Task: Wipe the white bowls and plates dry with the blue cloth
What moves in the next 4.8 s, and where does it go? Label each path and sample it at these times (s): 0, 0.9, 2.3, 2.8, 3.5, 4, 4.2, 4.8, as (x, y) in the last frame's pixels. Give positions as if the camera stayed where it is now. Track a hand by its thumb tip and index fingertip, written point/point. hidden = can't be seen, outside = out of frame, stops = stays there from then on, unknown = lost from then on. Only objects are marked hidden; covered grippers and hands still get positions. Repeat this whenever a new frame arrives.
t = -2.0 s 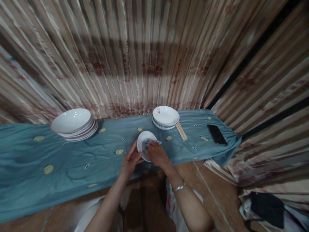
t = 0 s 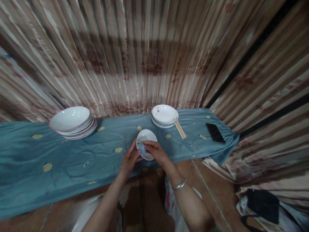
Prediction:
white bowl with red flowers: (147, 144) (146, 145) (147, 145) (142, 147) (138, 143) (136, 147) stops
blue cloth: (142, 148) (151, 142) (160, 139) (160, 135) (135, 145) (133, 140) (139, 136) (148, 138)
left hand: (142, 149)/(136, 139) (143, 150)/(137, 138) (128, 145)/(128, 141) (125, 148)/(129, 145) (127, 147)/(128, 146) (127, 146)/(131, 144) (127, 146)/(131, 143) (123, 146)/(130, 143)
right hand: (143, 146)/(139, 144) (151, 146)/(147, 143) (155, 143)/(153, 142) (156, 137)/(155, 138) (127, 159)/(120, 150) (135, 145)/(131, 135) (142, 140)/(138, 131) (148, 137)/(146, 134)

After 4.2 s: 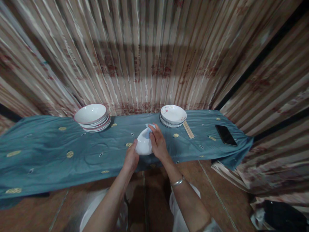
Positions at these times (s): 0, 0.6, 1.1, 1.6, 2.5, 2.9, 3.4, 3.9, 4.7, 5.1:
white bowl with red flowers: (146, 140) (145, 142) (140, 142) (136, 142) (141, 140) (140, 140) (140, 141) (141, 141) (146, 138) (147, 141)
blue cloth: (149, 130) (157, 134) (153, 136) (146, 144) (146, 151) (149, 144) (146, 141) (151, 140) (147, 142) (146, 133)
left hand: (138, 139)/(142, 137) (134, 139)/(140, 137) (127, 141)/(136, 136) (125, 141)/(133, 134) (131, 140)/(137, 135) (129, 139)/(136, 134) (129, 139)/(136, 134) (130, 139)/(136, 134) (135, 141)/(141, 137) (140, 140)/(144, 137)
right hand: (152, 134)/(148, 126) (157, 133)/(154, 130) (152, 138)/(150, 134) (145, 149)/(149, 138) (148, 147)/(147, 134) (150, 142)/(151, 132) (146, 146)/(145, 136) (155, 145)/(150, 136) (143, 152)/(136, 141) (149, 137)/(147, 127)

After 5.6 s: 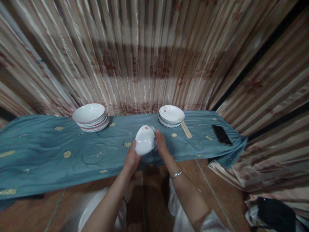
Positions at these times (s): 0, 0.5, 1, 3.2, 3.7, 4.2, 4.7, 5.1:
white bowl with red flowers: (145, 140) (138, 141) (137, 141) (143, 140) (144, 142) (144, 142) (144, 142) (141, 142)
blue cloth: (155, 138) (147, 148) (146, 143) (144, 135) (148, 132) (151, 136) (154, 138) (149, 135)
left hand: (135, 139)/(140, 135) (127, 140)/(134, 134) (126, 141)/(132, 134) (135, 139)/(139, 136) (137, 141)/(141, 139) (137, 141)/(142, 141) (137, 142)/(142, 144) (137, 143)/(138, 136)
right hand: (157, 130)/(151, 128) (149, 137)/(148, 133) (142, 145)/(149, 137) (144, 143)/(143, 131) (150, 137)/(147, 127) (153, 132)/(149, 126) (156, 130)/(151, 127) (152, 133)/(148, 127)

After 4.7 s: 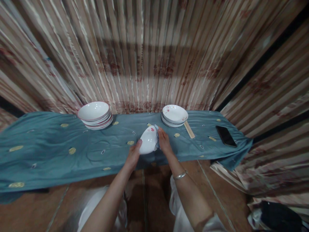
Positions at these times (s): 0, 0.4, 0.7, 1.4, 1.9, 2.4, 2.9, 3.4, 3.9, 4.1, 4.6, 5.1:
white bowl with red flowers: (148, 140) (145, 141) (146, 140) (143, 137) (145, 138) (145, 138) (141, 139) stops
blue cloth: (157, 137) (153, 134) (152, 131) (149, 129) (154, 136) (155, 136) (151, 130) (149, 129) (152, 138) (153, 139) (154, 140) (152, 130)
left hand: (141, 140)/(146, 142) (141, 141)/(141, 135) (143, 138)/(143, 138) (140, 134)/(141, 137) (138, 135)/(139, 139) (137, 135)/(139, 138) (135, 138)/(135, 134) (136, 136)/(136, 140) (133, 136)/(132, 142) (133, 135)/(133, 141) (134, 134)/(135, 136) (136, 135)/(135, 134)
right hand: (159, 129)/(154, 126) (155, 132)/(151, 126) (154, 133)/(152, 125) (150, 134)/(148, 123) (156, 130)/(154, 124) (158, 129)/(154, 125) (153, 132)/(150, 126) (151, 133)/(149, 125) (154, 131)/(151, 127) (154, 131)/(151, 128) (156, 132)/(152, 129) (153, 131)/(151, 126)

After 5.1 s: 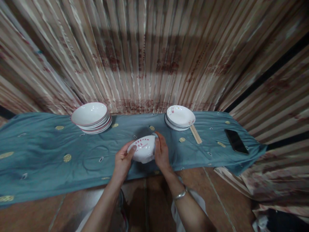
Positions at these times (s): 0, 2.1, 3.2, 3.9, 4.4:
white bowl with red flowers: (143, 149) (143, 145) (148, 145) (144, 148) (143, 147)
blue cloth: (155, 137) (156, 152) (161, 133) (154, 136) (153, 137)
right hand: (158, 139)/(155, 132) (159, 138)/(153, 137) (164, 134)/(160, 129) (156, 139)/(155, 128) (154, 145)/(152, 132)

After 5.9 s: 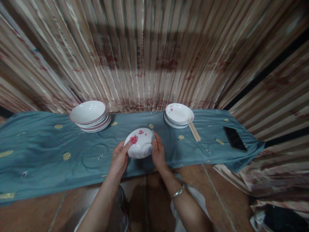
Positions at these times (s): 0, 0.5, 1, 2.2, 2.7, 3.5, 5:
white bowl with red flowers: (140, 143) (147, 142) (141, 144) (134, 139) (135, 141) (144, 144) (158, 146)
blue cloth: (151, 147) (158, 148) (152, 137) hidden (140, 160) (158, 153) hidden
left hand: (134, 141)/(133, 140) (141, 144)/(142, 140) (135, 142)/(134, 138) (126, 140)/(124, 139) (129, 142)/(128, 141) (141, 145)/(140, 145) (148, 152)/(150, 146)
right hand: (155, 139)/(153, 133) (162, 134)/(158, 129) (154, 139)/(152, 130) unknown

